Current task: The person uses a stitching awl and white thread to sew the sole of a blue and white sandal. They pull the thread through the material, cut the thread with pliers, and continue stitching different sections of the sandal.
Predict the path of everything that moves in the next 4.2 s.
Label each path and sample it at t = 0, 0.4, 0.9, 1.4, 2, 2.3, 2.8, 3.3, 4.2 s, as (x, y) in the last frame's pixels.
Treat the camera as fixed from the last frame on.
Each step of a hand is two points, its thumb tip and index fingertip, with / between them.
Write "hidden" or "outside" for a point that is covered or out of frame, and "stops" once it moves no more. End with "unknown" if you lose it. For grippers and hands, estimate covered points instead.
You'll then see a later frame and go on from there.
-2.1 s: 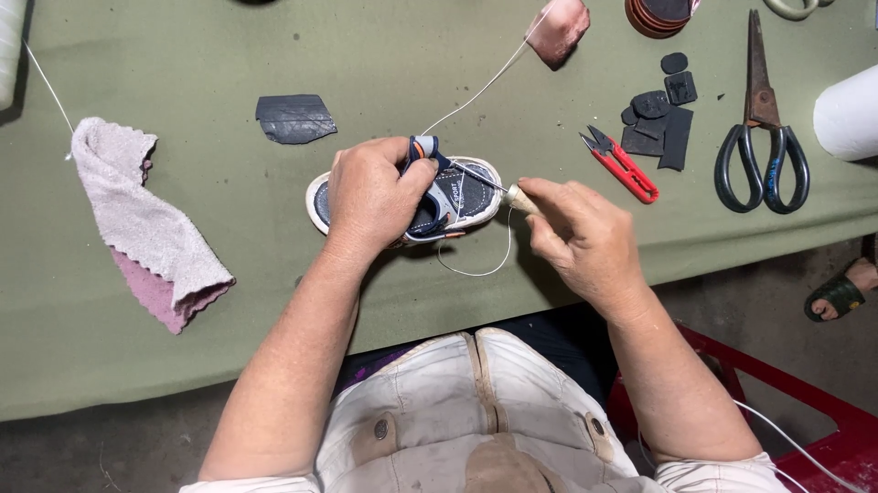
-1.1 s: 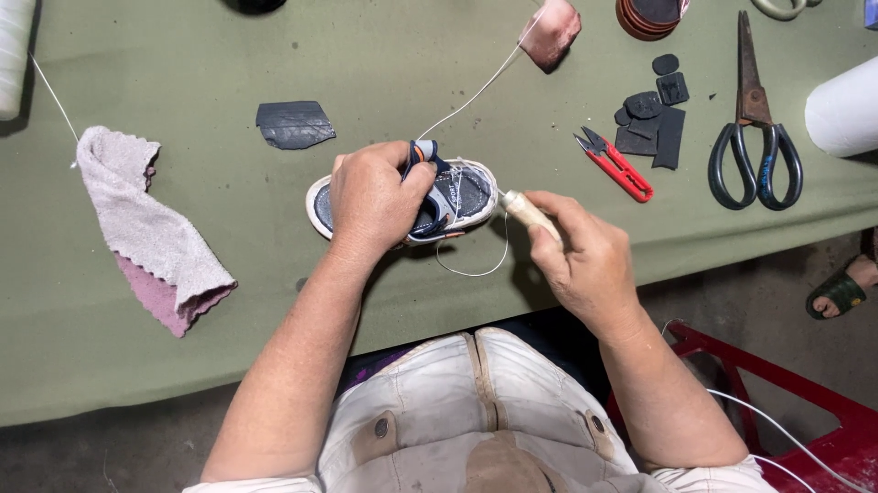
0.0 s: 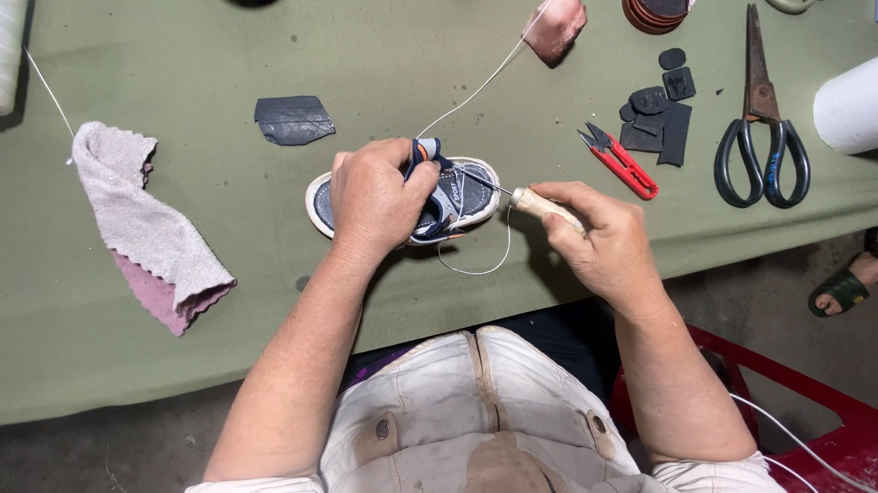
wooden-handled stitching awl: (530, 203) (529, 203) (528, 201) (529, 203) (527, 200) (525, 202) (536, 195) (498, 174) (498, 174)
right hand: (544, 218)/(534, 194) (544, 215)/(534, 193) (545, 210)/(532, 189) (545, 213)/(533, 188) (539, 205)/(526, 186) (520, 214)/(521, 187) (535, 205)/(534, 181) (461, 188)/(475, 175) (445, 167)/(456, 179)

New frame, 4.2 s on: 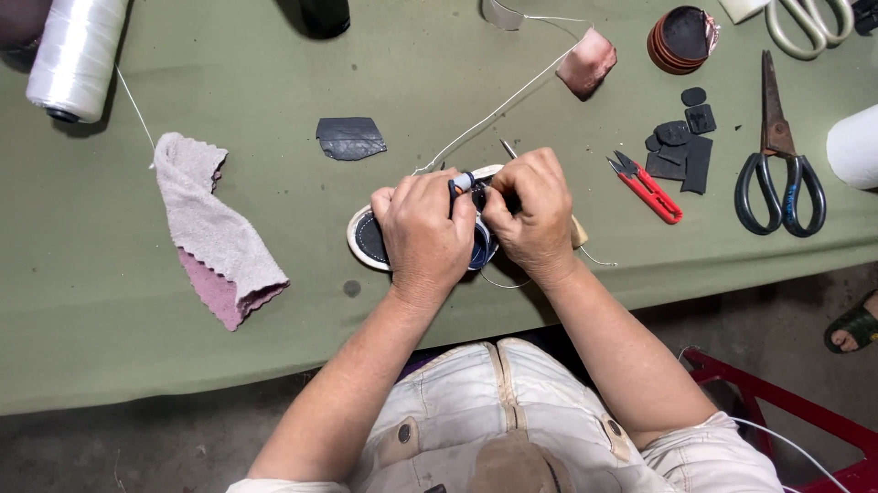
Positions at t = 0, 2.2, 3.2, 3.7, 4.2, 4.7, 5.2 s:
blue and white sandal: (466, 226) (458, 203) (417, 224) (451, 231) stops
wooden-handled stitching awl: (549, 200) (549, 200) (553, 177) (545, 214) (549, 219) (546, 218) (534, 226)
length of white thread: (510, 286) (528, 288) stops
left hand: (463, 190)/(459, 188) (462, 196)/(435, 190) (420, 210)/(393, 189) (470, 212)/(438, 190) (471, 213)/(438, 189) (471, 213)/(439, 189) (478, 214)/(445, 192)
right hand: (486, 184)/(496, 195) (586, 164)/(607, 127) (565, 195)/(561, 159) (563, 227)/(554, 202) (563, 230)/(556, 204) (560, 231)/(555, 204) (542, 237)/(535, 212)

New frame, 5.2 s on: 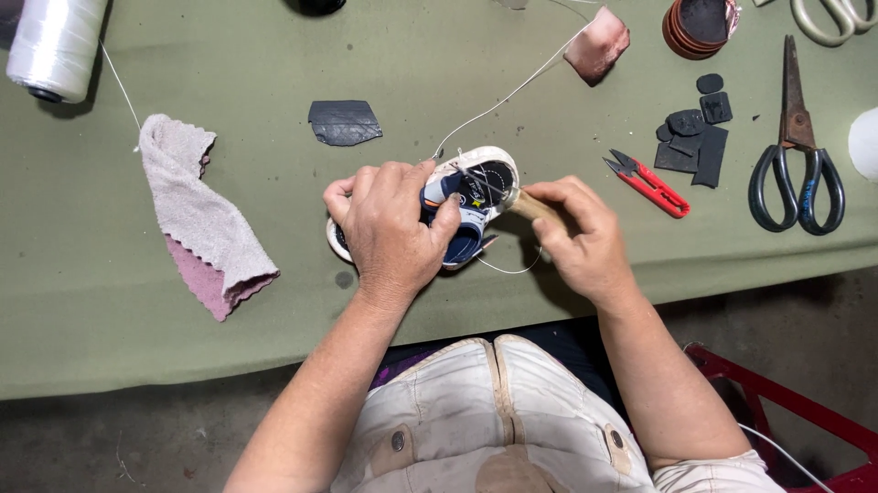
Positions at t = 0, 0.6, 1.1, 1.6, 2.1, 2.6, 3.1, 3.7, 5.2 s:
wooden-handled stitching awl: (524, 204) (511, 186) (528, 185) (586, 211) (561, 153) (580, 155) stops
left hand: (465, 191)/(432, 167) (466, 196)/(437, 170) (451, 189)/(428, 169) (449, 188)/(425, 169) (468, 192)/(430, 170) (480, 203)/(437, 174) (474, 195)/(432, 170) stops
right hand: (534, 218)/(527, 191) (506, 201)/(506, 173) (508, 189)/(513, 169) (561, 213)/(561, 192) (554, 151)/(568, 131) (481, 177)/(494, 186) (489, 182)/(502, 193) (511, 185)/(520, 178) (477, 179)/(481, 176)

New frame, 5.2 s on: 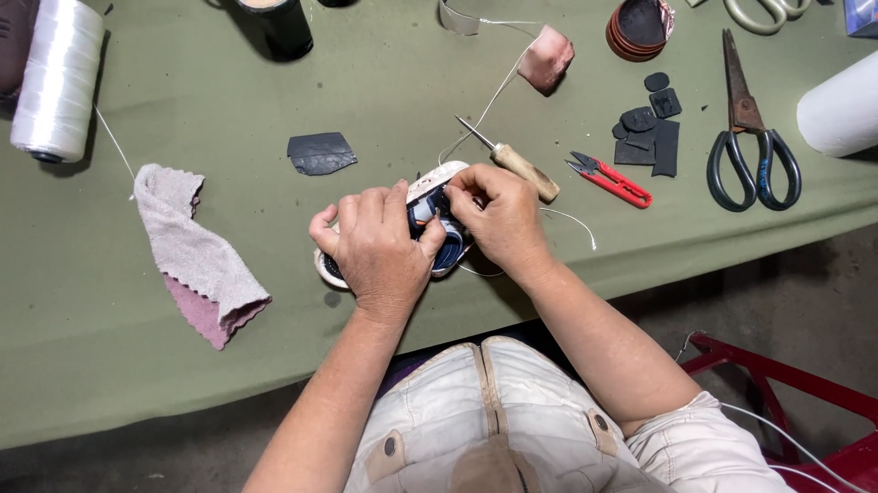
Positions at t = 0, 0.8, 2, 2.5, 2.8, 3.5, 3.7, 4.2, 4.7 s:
blue and white sandal: (423, 226) (419, 225) (417, 224) (416, 225) (417, 224) (419, 225) (419, 224) (439, 228) (615, 250)
length of white thread: (490, 275) (487, 274) (492, 275) (495, 275) (495, 274) (490, 274) (495, 275) (502, 283) (664, 325)
left hand: (441, 206)/(401, 189) (437, 206)/(400, 189) (430, 206)/(395, 186) (437, 206)/(398, 189) (438, 206)/(397, 189) (441, 207)/(399, 190) (443, 206)/(400, 191) (454, 219)/(418, 195) (623, 242)/(595, 229)
right hand: (447, 191)/(450, 189) (458, 201)/(450, 190) (464, 209)/(470, 204) (477, 202)/(484, 206) (484, 190)/(493, 195) (486, 192)/(491, 178) (490, 197)/(479, 150) (507, 202)/(476, 163) (683, 262)/(658, 258)

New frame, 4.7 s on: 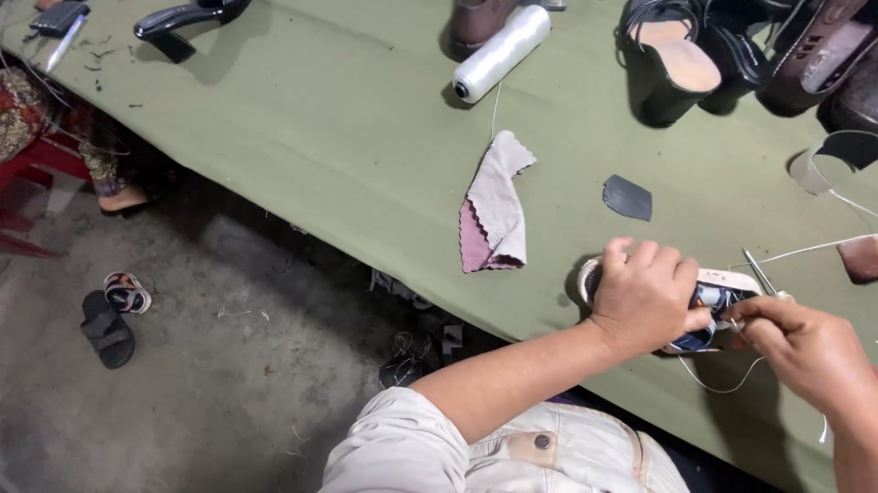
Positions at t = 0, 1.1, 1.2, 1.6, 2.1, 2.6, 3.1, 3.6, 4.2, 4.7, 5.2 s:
blue and white sandal: (697, 304) (503, 252) (503, 252) (503, 251) (504, 250) (507, 252) (520, 269) (491, 250) stops
length of white thread: (727, 392) (561, 311) (561, 310) (562, 312) (598, 235) (651, 262) (677, 269) (659, 267) stops
left hand: (707, 297)/(678, 280) (527, 239)/(491, 216) (527, 238)/(491, 217) (530, 240)/(492, 218) (528, 240)/(491, 216) (521, 242)/(497, 221) (585, 322)/(535, 223) (424, 213)/(407, 164) (433, 224)/(419, 173) (438, 222)/(428, 175) (433, 218)/(427, 173)
right hand: (759, 329)/(731, 321) (536, 237)/(551, 236) (534, 236)/(546, 240) (553, 238)/(567, 240) (614, 244)/(627, 227) (853, 266)/(875, 232) (574, 259)/(578, 217) (566, 256)/(569, 228) (575, 250)/(573, 229) stops

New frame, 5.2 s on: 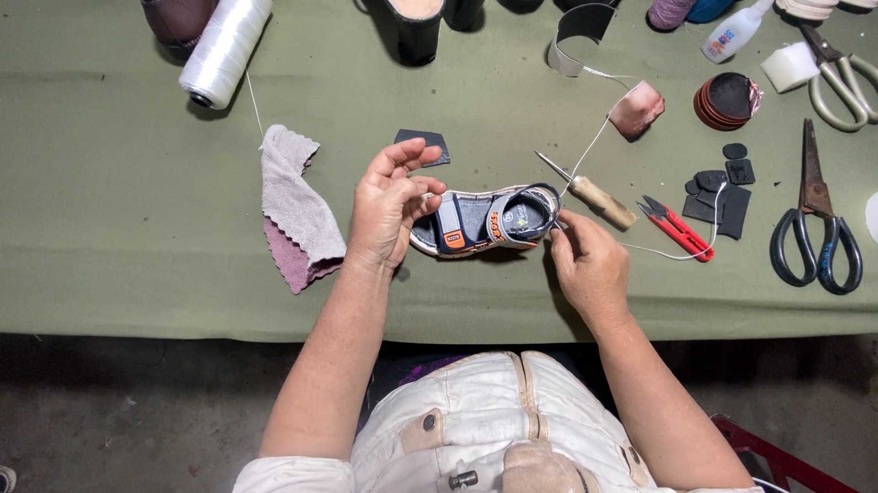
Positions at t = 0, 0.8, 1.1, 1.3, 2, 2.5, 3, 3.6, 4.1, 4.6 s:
blue and white sandal: (484, 222) (522, 205) (526, 215) (519, 226) (533, 223) (516, 231) (525, 226) (525, 226) (525, 226) (534, 224)
length of white thread: (638, 248) (642, 243) (627, 241) (613, 240) (602, 237) (598, 242) (553, 244) (507, 219) (511, 212) (416, 190)
left hand: (424, 186)/(421, 143) (493, 195)/(502, 185) (509, 230)/(511, 185) (533, 187)/(513, 174) (554, 140)/(556, 147) (476, 199)/(470, 203) (462, 185)/(434, 193) (414, 172)/(387, 184) (454, 171)/(432, 106) (540, 272)/(512, 230)
right hand: (560, 228)/(558, 210) (570, 223)/(549, 223) (540, 251)/(544, 234) (549, 264)/(552, 249) (541, 268)/(547, 253) (537, 273)/(546, 260) (569, 248)/(576, 273) (586, 247)/(611, 282) (617, 226)/(615, 249) (633, 208)/(626, 241)

